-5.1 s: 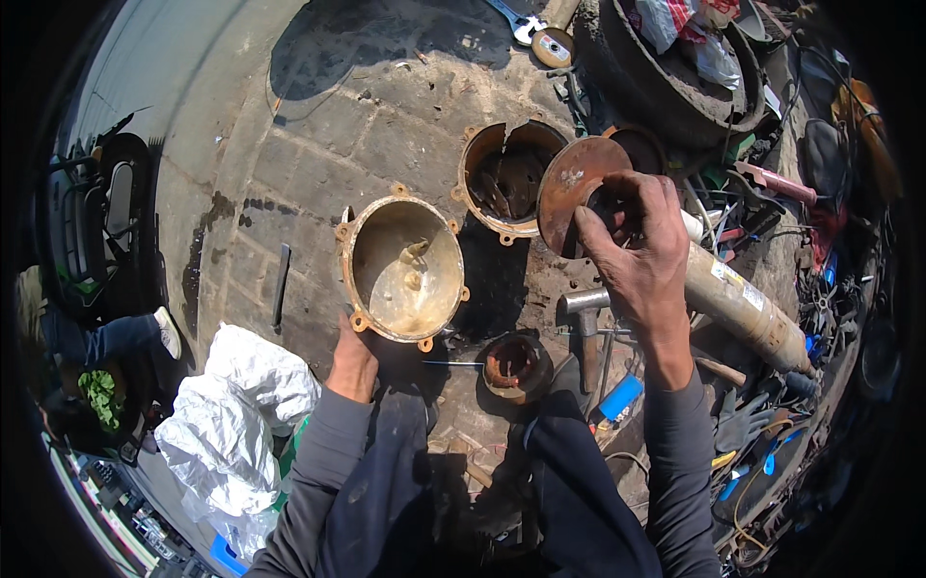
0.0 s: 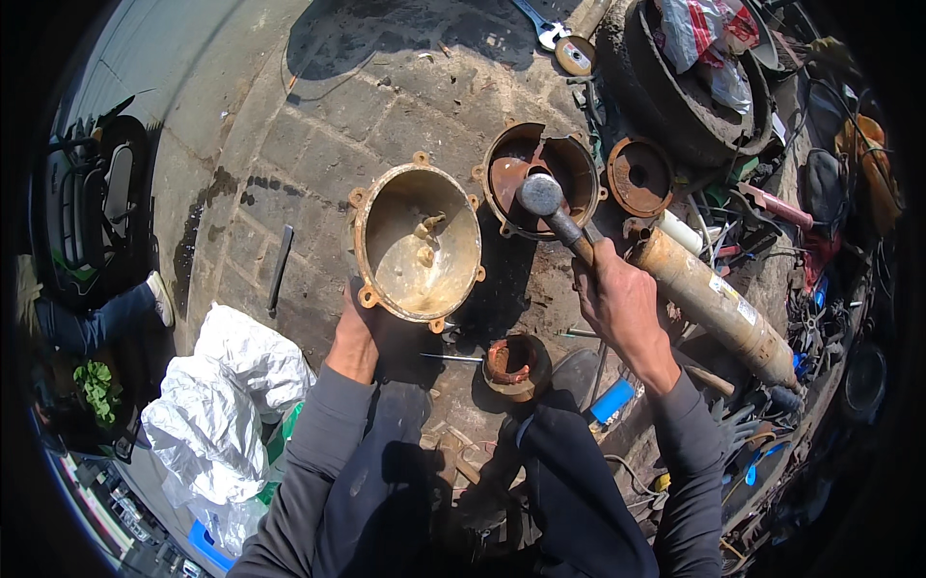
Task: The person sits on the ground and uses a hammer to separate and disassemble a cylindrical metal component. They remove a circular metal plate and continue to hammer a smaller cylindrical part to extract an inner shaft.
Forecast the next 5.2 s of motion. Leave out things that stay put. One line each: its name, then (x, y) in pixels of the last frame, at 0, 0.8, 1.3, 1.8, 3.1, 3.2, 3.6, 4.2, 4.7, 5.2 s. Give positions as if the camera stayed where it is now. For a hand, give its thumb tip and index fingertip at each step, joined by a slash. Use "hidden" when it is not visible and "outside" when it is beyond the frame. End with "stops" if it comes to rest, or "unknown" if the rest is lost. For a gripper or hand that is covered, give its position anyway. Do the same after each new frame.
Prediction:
pale bowl-shaped metal cover with bolt lugs: hidden hidden (412, 247) (386, 238) (560, 215) (567, 201) (554, 167) (543, 174) (549, 177) (554, 169)
steel hammer with wooden handle: (570, 233) (603, 262) (608, 310) (589, 309) (606, 309) stops
right hand: (585, 272)/(601, 265) (589, 304)/(601, 303) (592, 339)/(593, 348) (576, 331)/(579, 343) (624, 234)/(628, 196) (625, 209)/(626, 186) (616, 156)/(617, 155) (604, 163)/(610, 157) (610, 165)/(612, 167) (617, 159)/(610, 167)

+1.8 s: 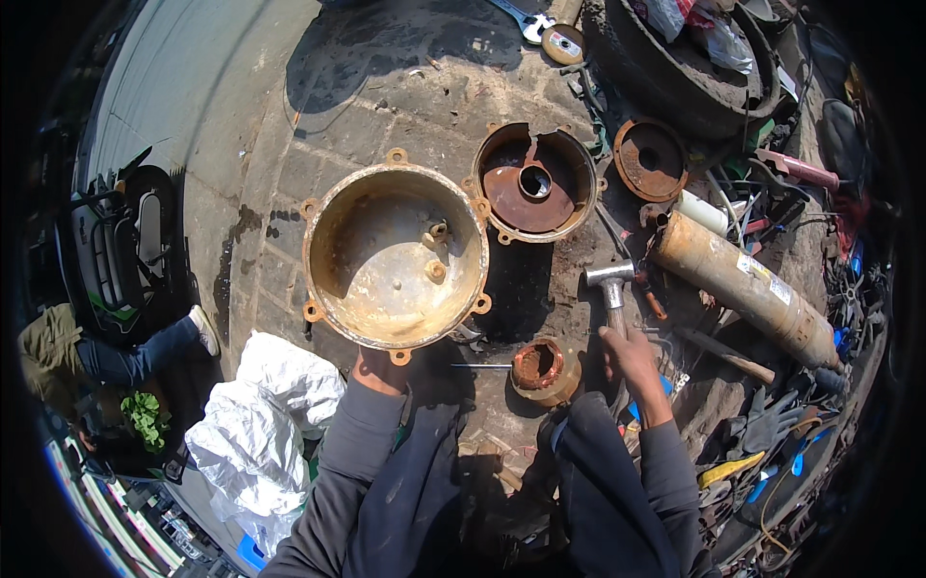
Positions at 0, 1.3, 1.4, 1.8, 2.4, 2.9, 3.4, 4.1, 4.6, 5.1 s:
pale bowl-shaped metal cover with bolt lugs: (396, 257) (549, 216) (557, 200) (543, 165) (532, 175) (538, 177) (540, 169) (545, 172) (551, 170) (545, 180)
left hand: (377, 261)/(407, 235) (502, 183)/(516, 165) (461, 136)/(479, 128) (454, 141)/(489, 128) (478, 139)/(490, 134) (481, 142)/(494, 129) (473, 134)/(489, 115) (470, 146)/(479, 123) (499, 150)/(499, 125) (488, 158)/(481, 135)
right hand: (604, 329)/(609, 341) (615, 228)/(616, 185) (617, 199)/(617, 174) (605, 142)/(610, 141) (589, 153)/(598, 145) (598, 154)/(604, 155) (605, 146)/(603, 155) (607, 152)/(602, 164) (608, 146)/(605, 160) (578, 182)/(600, 158)

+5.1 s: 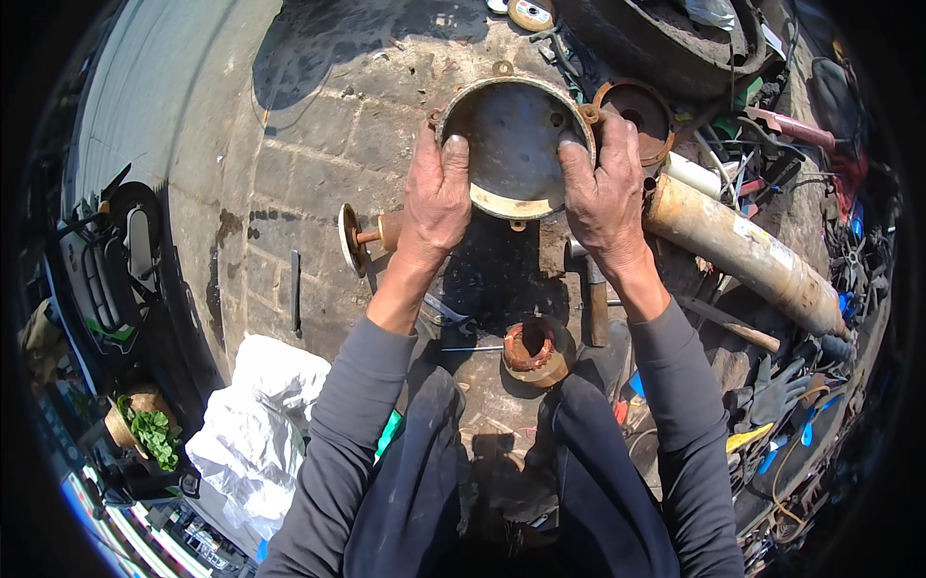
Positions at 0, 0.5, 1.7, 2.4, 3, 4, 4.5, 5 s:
pale bowl-shaped metal cover with bolt lugs: (515, 149) (503, 157) (520, 155) (516, 158) (513, 159) (310, 74) (311, 71) (309, 83)
steel hammer with wooden handle: (598, 285) (602, 255) (669, 174) (638, 254) (607, 280) (577, 299) (577, 299) (606, 294)
rusty cylindrical pump housing: (500, 211) (500, 211) hidden hidden hidden (353, 111) (360, 102) (364, 100)
left hand: (453, 132)/(445, 110) (444, 109)/(433, 76) (512, 99)/(506, 88) (506, 100)/(501, 86) (458, 139)/(453, 116) (297, 71)/(314, 70) (285, 115)/(304, 112) (399, 236)/(398, 213)
right hand: (550, 148)/(572, 120) (604, 252)/(628, 228) (651, 249)/(670, 216) (625, 288)/(627, 296) (619, 256)/(620, 233) (370, 23)/(373, 60) (565, 193)/(561, 197) (603, 326)/(621, 310)

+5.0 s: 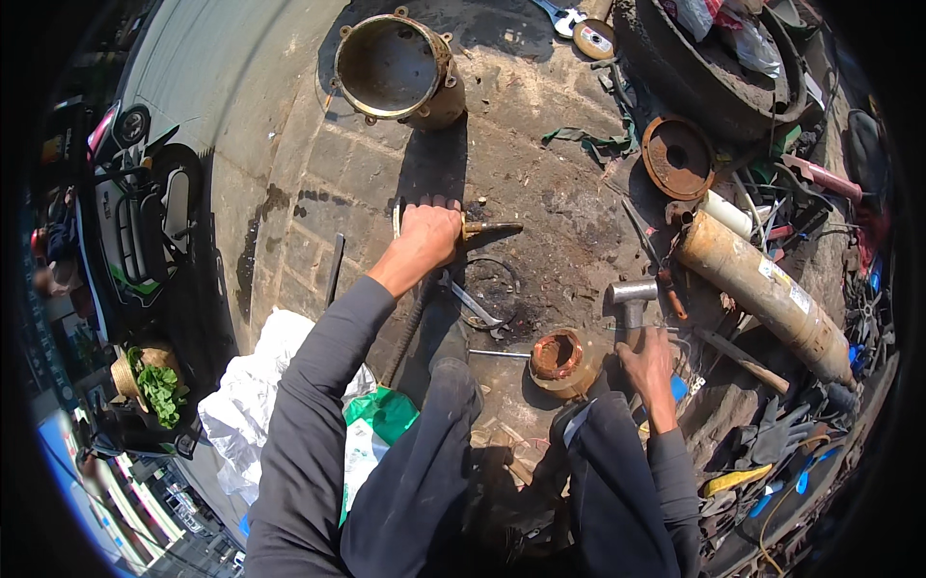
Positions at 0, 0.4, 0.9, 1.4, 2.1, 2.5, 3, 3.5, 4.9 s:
steel hammer with wooden handle: (634, 318) (639, 318) (633, 315) (616, 294) (597, 288) (586, 291) (568, 313) (588, 301) (590, 295)
rusty rotor shaft with round end plate: (451, 230) (457, 224) (470, 234) (478, 241) (475, 242) (482, 247) (473, 240) (483, 240) (476, 243)
left hand: (447, 235)/(448, 213) (454, 253)/(445, 216) (472, 238)/(467, 210) (498, 251)/(484, 219) (480, 245)/(481, 222) (488, 253)/(485, 226) (495, 244)/(480, 218) (485, 247)/(482, 220) (469, 215)/(481, 212)
right hand: (626, 348)/(645, 335) (627, 338)/(628, 338) (619, 352)/(623, 347) (591, 336)/(610, 299) (592, 330)/(606, 318) (586, 332)/(597, 318) (580, 344)/(594, 332) (585, 338)/(599, 331) (583, 330)/(601, 319)

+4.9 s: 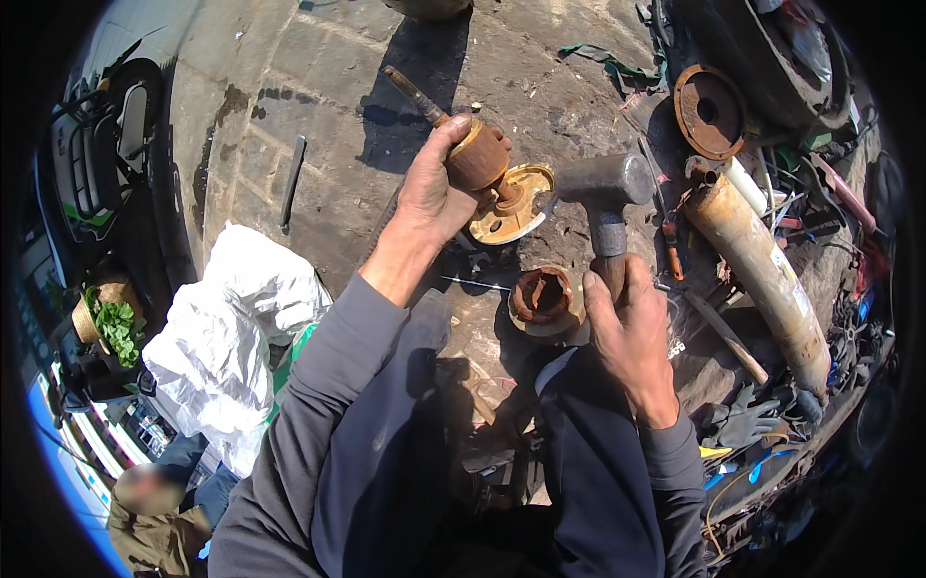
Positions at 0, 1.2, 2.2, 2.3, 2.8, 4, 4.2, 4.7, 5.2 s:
steel hammer with wooden handle: (609, 243) (679, 242) (620, 240) (632, 232) (590, 190) (564, 256) (670, 254) (609, 233) (585, 174)
rusty rotor shaft with round end plate: (475, 155) (477, 160) (474, 155) (457, 148) (481, 159) (462, 151) (444, 140) (432, 134) (471, 152)
left hand: (463, 120)/(477, 119) (503, 168)/(463, 128) (504, 167)/(474, 124) (466, 145)/(458, 120) (478, 171)/(484, 138) (501, 162)/(455, 126) (482, 143)/(443, 121) (462, 130)/(447, 119) (476, 167)/(468, 122)
right hand: (587, 279)/(608, 270) (649, 289)/(662, 274) (599, 293)/(617, 281) (612, 278)/(625, 275) (548, 215)/(566, 220) (574, 302)/(595, 289) (641, 310)/(662, 293) (582, 278)/(604, 275) (548, 207)/(562, 204)

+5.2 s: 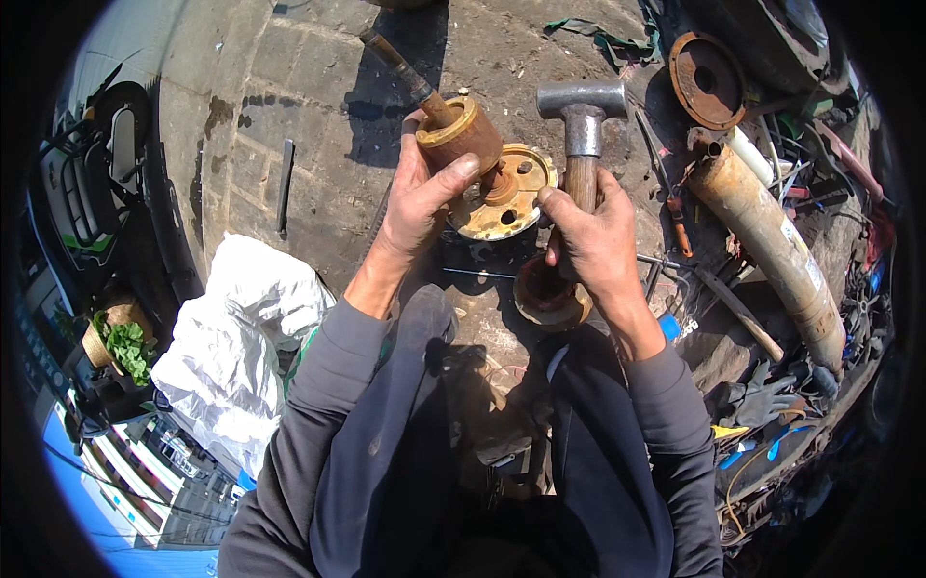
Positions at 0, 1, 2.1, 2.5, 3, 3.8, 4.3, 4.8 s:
steel hammer with wooden handle: (582, 153) (565, 237) (578, 165) (569, 166) (719, 221) (556, 256) (563, 166) (555, 161)
rusty rotor shaft with round end plate: (459, 140) (443, 145) (449, 136) (460, 150) (439, 140) (415, 128) (434, 133) (444, 149)
left hand: (465, 155)/(453, 109) (482, 161)/(430, 104) (464, 146)/(448, 108) (475, 166)/(456, 113) (469, 146)/(422, 108) (450, 130)/(414, 105) (444, 136)/(443, 115) (458, 169)/(443, 120)
right hand: (545, 191)/(560, 187) (579, 282)/(601, 272) (535, 199)/(553, 205) (547, 200)/(551, 200) (645, 278)/(663, 243) (563, 305)/(581, 280) (511, 215)/(538, 212) (526, 196)/(535, 195)

